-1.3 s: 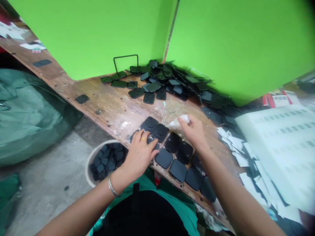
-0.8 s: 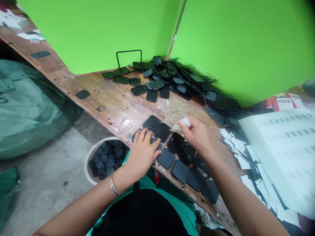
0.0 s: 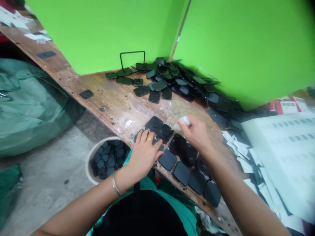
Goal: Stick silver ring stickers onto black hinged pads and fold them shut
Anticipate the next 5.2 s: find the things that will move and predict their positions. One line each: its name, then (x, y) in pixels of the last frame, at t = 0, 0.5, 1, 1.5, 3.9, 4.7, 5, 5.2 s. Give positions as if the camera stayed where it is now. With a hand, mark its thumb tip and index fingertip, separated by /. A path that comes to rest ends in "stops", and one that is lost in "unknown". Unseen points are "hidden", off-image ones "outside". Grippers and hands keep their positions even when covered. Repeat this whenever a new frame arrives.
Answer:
small white glue bottle: (183, 122) (179, 118) (170, 112) (165, 119) hidden hidden outside outside
silver ring: hidden hidden hidden hidden hidden outside (260, 167) (247, 170)
left hand: (161, 151)/(161, 141) (153, 142)/(153, 130) (152, 143)/(151, 132) (152, 143)/(152, 132) (203, 161)/(195, 150) (210, 184)/(218, 177) (213, 187)/(218, 177) (214, 188)/(219, 177)
right hand: (179, 122)/(184, 127) (178, 116)/(180, 120) (169, 111)/(172, 116) (165, 119)/(169, 123) outside outside (271, 167)/(263, 169) (254, 169)/(250, 171)

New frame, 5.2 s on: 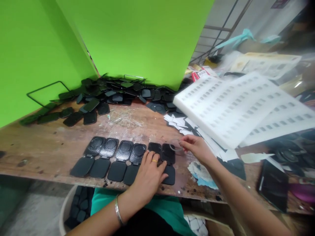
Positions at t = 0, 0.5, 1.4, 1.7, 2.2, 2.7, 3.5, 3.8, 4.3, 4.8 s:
silver ring: (176, 145) (169, 150) stops
silver ring: hidden hidden hidden hidden hidden (203, 99) (154, 150) stops
left hand: (166, 174)/(167, 162) (166, 174)/(167, 162) (160, 168)/(165, 159) (152, 165)/(155, 158) (149, 170)/(151, 159) (150, 172)/(152, 160) (151, 172)/(152, 160) (149, 170)/(152, 159) (148, 168)/(151, 158) (135, 170)/(136, 160)
right hand: (177, 142)/(180, 144) (171, 146)/(172, 149) (224, 100)/(219, 101) (220, 99)/(219, 98) (219, 100)/(220, 100) (208, 100)/(206, 96) (158, 146)/(155, 148) (164, 137)/(160, 138) (204, 98)/(202, 99) (195, 99)/(193, 98)

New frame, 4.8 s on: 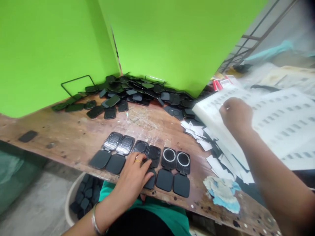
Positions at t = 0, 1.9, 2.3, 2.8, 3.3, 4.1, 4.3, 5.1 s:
silver ring: (227, 106) (153, 154) stops
silver ring: hidden hidden (215, 103) (140, 147) stops
left hand: (150, 171)/(152, 161) (139, 164)/(140, 156) (135, 165)/(137, 157) (136, 168)/(137, 158) (136, 169)/(137, 158) (133, 160)/(134, 151) (125, 158)/(125, 149) (122, 164)/(122, 154)
right hand: (222, 109)/(219, 107) (230, 107)/(231, 106) (219, 103)/(218, 98) (147, 144)/(143, 143) (146, 144)/(141, 147) (232, 103)/(233, 106) (226, 101)/(231, 107) (130, 137)/(132, 137)

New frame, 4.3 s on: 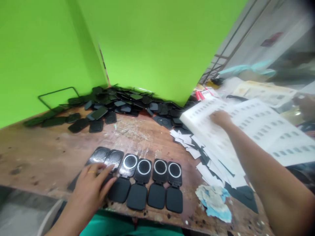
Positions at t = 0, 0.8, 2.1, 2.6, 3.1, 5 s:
silver ring: hidden hidden hidden (148, 133) (99, 157) (102, 153)
left hand: (114, 177)/(114, 166) (110, 184)/(111, 172) (95, 176)/(98, 166) (93, 179)/(97, 171) (94, 181)/(98, 173) unknown
right hand: (210, 111)/(214, 116) (119, 152)/(122, 152) (198, 114)/(197, 115) (150, 129)/(152, 129) (103, 150)/(102, 152) (200, 197)/(195, 196)

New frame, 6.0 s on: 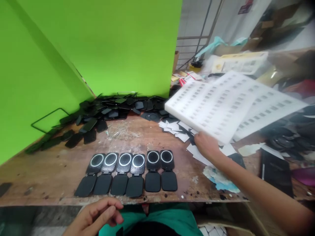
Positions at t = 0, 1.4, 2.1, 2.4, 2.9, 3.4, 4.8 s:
black hinged pad: (168, 171) (168, 171) (168, 171) (168, 171) (168, 171) (168, 171) (173, 176)
silver ring: (167, 156) (167, 156) (167, 156) (167, 156) (167, 156) hidden (176, 157)
black sticker sheet with white backing: hidden (159, 158) (156, 168) (149, 145) (140, 131) (140, 134) (140, 134)
black square cover sticker: hidden (155, 148) (150, 157) (187, 132) (183, 147) (171, 152) (179, 134)
right hand: (201, 138)/(198, 140) (167, 151)/(166, 149) (154, 152)/(153, 157) (194, 129)/(195, 131) (195, 147)/(190, 144) (178, 156)/(176, 148) (172, 154)/(180, 146)

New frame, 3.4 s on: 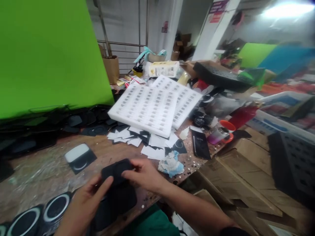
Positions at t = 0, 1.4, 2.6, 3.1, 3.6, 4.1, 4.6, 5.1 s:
black hinged pad: (124, 191) (123, 199) outside outside outside outside (91, 229) (83, 227)
silver ring: hidden (127, 173) hidden hidden hidden hidden (105, 191) (98, 189)
black square cover sticker: (117, 172) (125, 146) (97, 211) (98, 210) (98, 210) (100, 209) (99, 208) (91, 204)
left hand: (115, 176)/(115, 171) (119, 205)/(113, 189) (84, 231)/(98, 205) (85, 232)/(99, 204) (85, 232)/(99, 204) (85, 224)/(99, 203) (87, 219)/(95, 200) (84, 212)/(90, 196)
right hand: (123, 173)/(123, 164) (119, 173)/(131, 157) (90, 211)/(97, 206) (92, 211)/(101, 207) (94, 209)/(101, 208) (95, 208)/(101, 207) (103, 202)/(109, 199) (102, 203)/(96, 183)

